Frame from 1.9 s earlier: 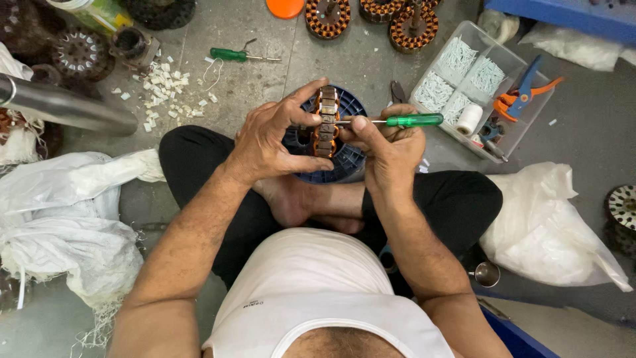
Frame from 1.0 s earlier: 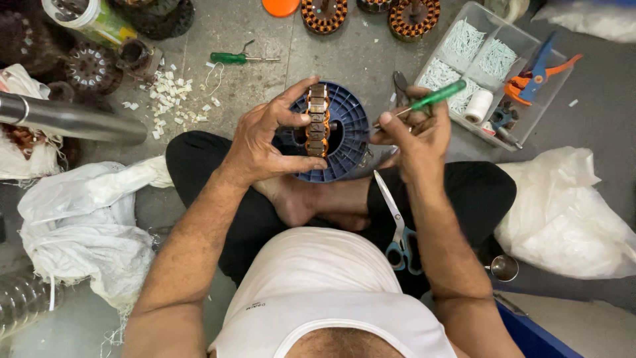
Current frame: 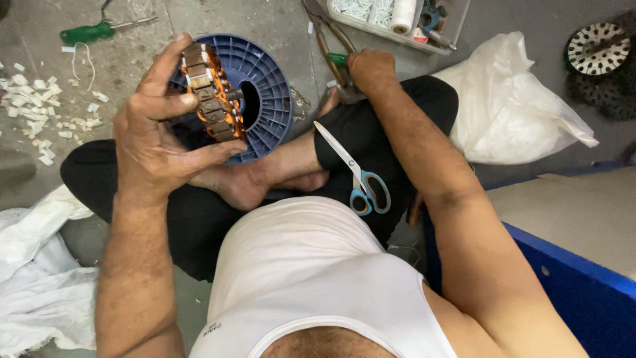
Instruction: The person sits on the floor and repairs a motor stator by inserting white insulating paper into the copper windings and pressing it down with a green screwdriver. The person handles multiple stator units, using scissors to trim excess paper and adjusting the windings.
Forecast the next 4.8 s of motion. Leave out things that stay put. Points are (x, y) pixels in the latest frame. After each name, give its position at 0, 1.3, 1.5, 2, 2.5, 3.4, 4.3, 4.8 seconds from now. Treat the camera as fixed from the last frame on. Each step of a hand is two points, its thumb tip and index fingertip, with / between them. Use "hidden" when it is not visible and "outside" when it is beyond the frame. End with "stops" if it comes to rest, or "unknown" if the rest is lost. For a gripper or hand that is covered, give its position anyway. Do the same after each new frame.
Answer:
copper-wound motor stator: (212, 94) (231, 97) (235, 97) (225, 93) (225, 93) (245, 105) (252, 110) (253, 113)
green-handled screwdriver: (346, 60) (331, 94) stops
small white insulating paper piece: hidden (309, 111) (296, 120) (270, 150) (282, 165) (269, 102) stops
left hand: (246, 150)/(188, 100) (264, 147)/(216, 97) (265, 150)/(216, 95) (262, 163)/(254, 147) (278, 176)/(270, 164) (214, 93)/(220, 44) (239, 101)/(243, 62) (241, 105)/(242, 65)
right hand: (355, 65)/(358, 67) (316, 115)/(313, 99) (300, 124)/(298, 107) (282, 151)/(282, 147) (299, 166)/(293, 154) (282, 114)/(278, 96) stops

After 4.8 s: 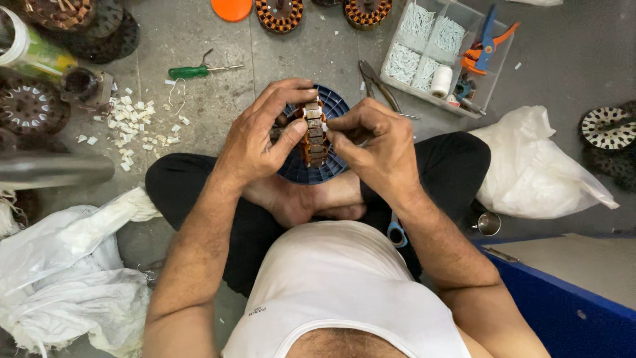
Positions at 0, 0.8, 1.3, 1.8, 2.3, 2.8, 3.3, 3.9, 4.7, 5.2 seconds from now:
left hand: (305, 126)/(310, 96) (307, 126)/(309, 97) (309, 128)/(310, 99) (310, 131)/(313, 103) (309, 131)/(311, 103) (308, 136)/(311, 96) (322, 159)/(313, 97) (323, 163)/(314, 100) (317, 168)/(311, 102) (317, 168)/(312, 104)

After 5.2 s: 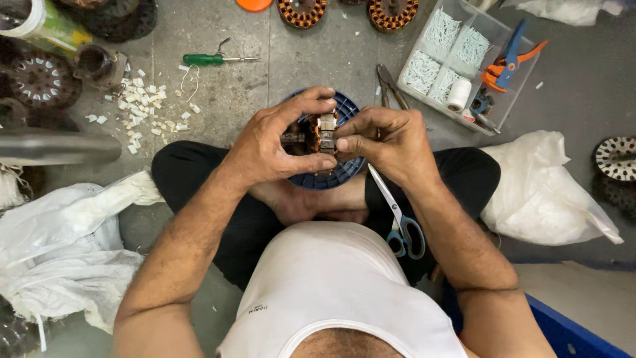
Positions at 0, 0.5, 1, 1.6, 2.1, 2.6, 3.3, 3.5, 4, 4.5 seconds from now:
copper-wound motor stator: (325, 134) (323, 139) (322, 144) (327, 130) (342, 140) (339, 128) (337, 122) stops
green-handled screwdriver: (425, 123) (425, 123) (425, 123) (425, 123) (389, 97) (388, 106) (419, 89) (474, 90) (480, 117) (446, 159)
left hand: (330, 171)/(330, 107) (327, 177)/(327, 113) (328, 180)/(325, 119) (343, 163)/(317, 110) (341, 161)/(332, 133) (343, 146)/(344, 111) (340, 136)/(336, 102) (340, 138)/(336, 107) (341, 137)/(339, 107) (344, 137)/(341, 107)
right hand: (340, 143)/(341, 133) (339, 145)/(350, 133) (337, 149)/(348, 140) (393, 109)/(397, 102) (385, 108)/(389, 106) (389, 108)/(393, 107) (401, 111)/(409, 99) (407, 103)/(426, 83) (374, 128)/(399, 110) (362, 147)/(387, 144)

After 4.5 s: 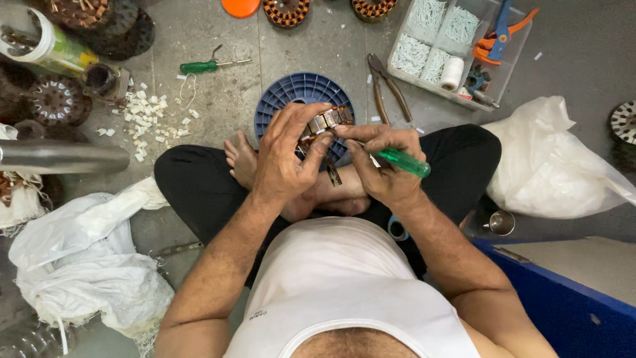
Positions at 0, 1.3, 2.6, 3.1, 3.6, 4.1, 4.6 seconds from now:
copper-wound motor stator: (322, 122) (322, 121) (320, 122) (319, 123) (316, 149) (313, 159) (311, 151)
green-handled screwdriver: (388, 155) (404, 109) (399, 133) (405, 131) (380, 152) (372, 147) (368, 135)
left hand: (331, 136)/(326, 106) (330, 134)/(326, 106) (332, 135)/(325, 107) (331, 136)/(324, 107) (331, 162)/(317, 133) (330, 172)/(314, 140) (327, 169)/(315, 131)
right hand: (351, 144)/(374, 139) (367, 118)/(394, 103) (362, 134)/(386, 122) (370, 131)/(395, 122) (348, 144)/(347, 133) (339, 158)/(333, 142) (333, 151)/(329, 137)

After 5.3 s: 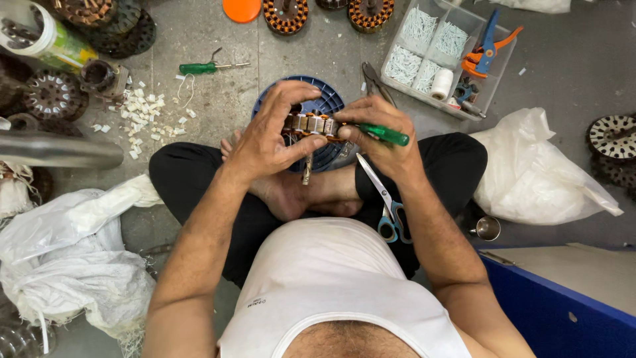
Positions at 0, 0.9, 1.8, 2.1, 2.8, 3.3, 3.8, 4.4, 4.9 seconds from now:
green-handled screwdriver: (373, 129) (368, 157) (369, 158) (368, 158) (388, 136) (366, 144) (348, 157) (340, 159) (333, 154)
left hand: (325, 146)/(316, 95) (335, 172)/(303, 88) (331, 172)/(308, 88) (333, 170)/(308, 86) (331, 171)/(303, 85) (334, 174)/(305, 88) (339, 169)/(300, 89) stops
right hand: (340, 135)/(340, 115) (335, 154)/(340, 138) (337, 154)/(341, 142) (338, 154)/(342, 141) (353, 139)/(373, 116) (333, 145)/(346, 123) (323, 147)/(332, 137) (320, 150)/(321, 137) (320, 151)/(316, 135)

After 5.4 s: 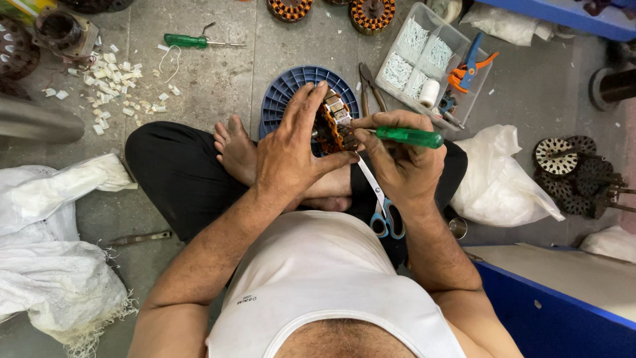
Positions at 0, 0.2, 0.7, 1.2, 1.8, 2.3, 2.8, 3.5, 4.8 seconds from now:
green-handled screwdriver: (395, 134) (391, 138) (378, 150) (416, 141) (405, 145) (396, 148) (371, 162) (423, 142) (382, 161)
left hand: (356, 163)/(319, 86) (355, 163)/(320, 85) (353, 158)/(322, 83) (349, 165)/(324, 86) (348, 168)/(327, 88) (349, 170)/(330, 88) (345, 164)/(331, 88) (350, 172)/(329, 83) (343, 167)/(330, 83)
right hand: (364, 131)/(380, 118) (362, 134)/(378, 120) (349, 136)/(365, 132) (380, 138)/(405, 125) (371, 142)/(393, 127) (363, 140)/(384, 129) (347, 144)/(364, 136) (391, 138)/(412, 127) (358, 158)/(372, 143)

